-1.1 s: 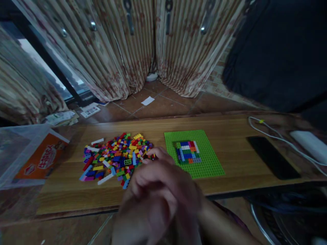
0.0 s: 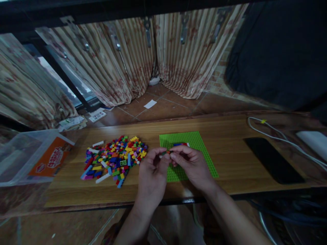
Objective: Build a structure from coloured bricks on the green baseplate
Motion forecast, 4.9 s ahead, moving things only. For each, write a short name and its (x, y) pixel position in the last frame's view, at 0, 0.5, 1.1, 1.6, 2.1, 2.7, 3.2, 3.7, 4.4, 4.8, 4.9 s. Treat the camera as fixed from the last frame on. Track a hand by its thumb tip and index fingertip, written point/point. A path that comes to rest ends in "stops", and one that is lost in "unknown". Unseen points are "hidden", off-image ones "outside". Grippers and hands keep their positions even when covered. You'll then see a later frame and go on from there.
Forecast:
small green brick: (164, 154) (160, 158) (155, 158) (155, 161) (150, 160) (145, 159) hidden hidden hidden hidden hidden
small orange brick: (168, 152) (160, 154) hidden hidden hidden hidden hidden hidden hidden hidden hidden
left hand: (170, 154)/(170, 153) (162, 154)/(163, 153) (156, 158)/(156, 156) (155, 158)/(155, 158) (153, 156)/(153, 154) (145, 157)/(146, 155) (140, 164)/(146, 161) (139, 164)/(147, 160) (149, 162)/(150, 159) (138, 167)/(145, 166) (136, 166)/(143, 165)
right hand: (171, 154)/(169, 153) (168, 155)/(167, 155) (155, 156)/(158, 161) (154, 156)/(157, 161) (152, 157)/(155, 161) (151, 162)/(151, 162) (154, 163)/(149, 159) (152, 164)/(150, 154) (149, 160)/(152, 160) (150, 163)/(149, 161) (149, 163)/(149, 161)

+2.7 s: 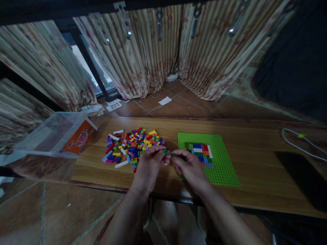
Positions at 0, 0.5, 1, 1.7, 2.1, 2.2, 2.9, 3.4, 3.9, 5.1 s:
short light blue brick: hidden hidden hidden hidden hidden hidden hidden (167, 163) (202, 163) (207, 156)
left hand: (167, 150)/(167, 148) (158, 157)/(164, 155) (156, 157)/(164, 155) (169, 156)/(170, 154) (155, 159)/(161, 160) (154, 158)/(159, 158) (129, 162)/(130, 158) (168, 167)/(167, 163) (204, 164)/(199, 164) (198, 166)/(198, 152)
right hand: (171, 157)/(170, 157) (170, 158)/(166, 153) (169, 159)/(168, 149) (170, 154)/(171, 155) (167, 158)/(166, 156) (167, 157)/(166, 155) (171, 158)/(166, 159) (168, 171)/(162, 158) (200, 168)/(197, 159) (211, 158)/(207, 153)

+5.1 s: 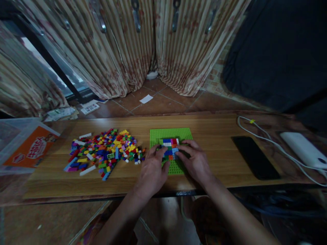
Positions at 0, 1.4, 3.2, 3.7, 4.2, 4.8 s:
left hand: (166, 161)/(167, 148) (170, 165)/(172, 148) (167, 170)/(168, 173) (152, 167)/(156, 171) (100, 144)/(112, 154) (69, 139)/(73, 146)
right hand: (178, 152)/(175, 147) (177, 146)/(178, 143) (126, 170)/(123, 163) (100, 186)/(100, 187) unknown

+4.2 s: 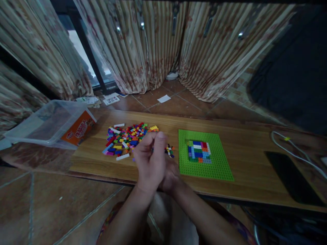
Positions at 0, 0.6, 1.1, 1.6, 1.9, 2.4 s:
small dark brick: hidden hidden hidden (205, 147) (219, 151) (212, 155)
left hand: (163, 133)/(169, 144) (127, 124)/(130, 131) (135, 127)/(140, 130) (164, 133)/(164, 137) (192, 148)/(192, 154) (196, 158)/(198, 161)

